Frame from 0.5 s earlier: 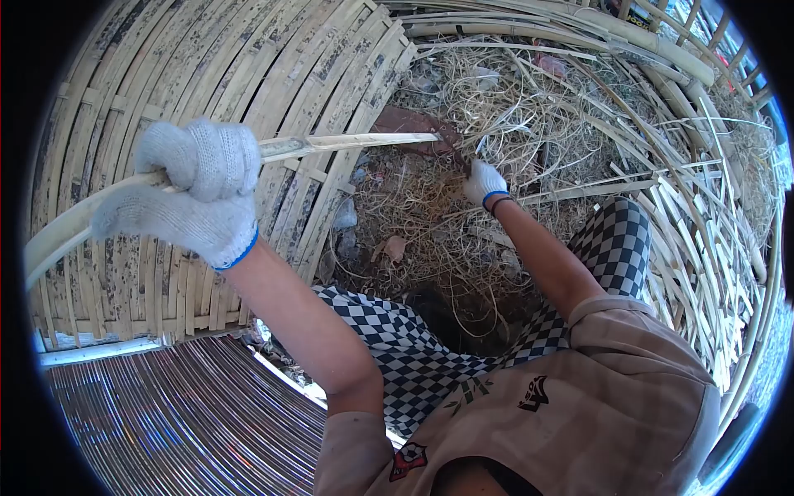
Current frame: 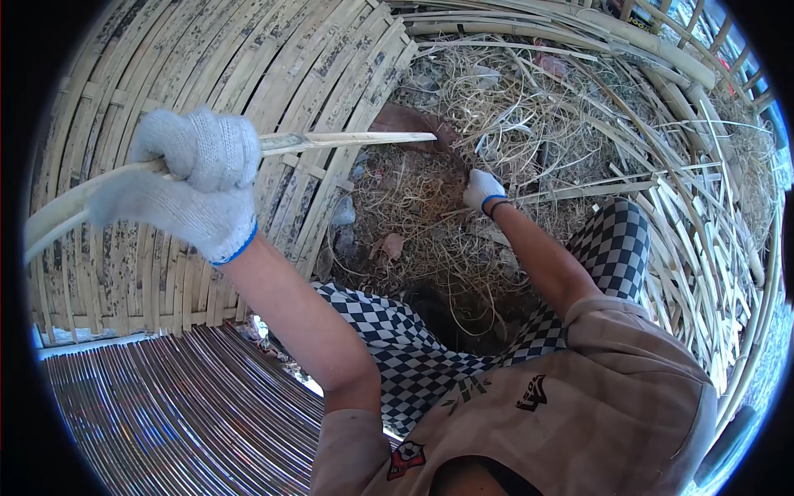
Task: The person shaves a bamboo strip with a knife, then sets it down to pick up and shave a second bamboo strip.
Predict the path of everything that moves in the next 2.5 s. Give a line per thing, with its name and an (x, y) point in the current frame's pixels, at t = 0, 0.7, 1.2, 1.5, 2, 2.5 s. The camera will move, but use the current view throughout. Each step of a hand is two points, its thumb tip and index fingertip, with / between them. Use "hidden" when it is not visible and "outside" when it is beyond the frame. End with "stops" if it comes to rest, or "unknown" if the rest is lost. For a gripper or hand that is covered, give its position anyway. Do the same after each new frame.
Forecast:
long dark-bladed knife: (457, 156) (429, 89) (427, 79) (447, 144) stops
left hand: (94, 240)/(177, 184) (96, 251)/(173, 190) (98, 245)/(176, 187) (93, 253)/(173, 189) (94, 257)/(175, 191) (94, 239)/(176, 182)
right hand: (461, 178)/(469, 169) (452, 148)/(457, 143) (450, 139)/(455, 132) (462, 181)/(467, 174) (466, 184)/(470, 178) (465, 181)/(472, 172)

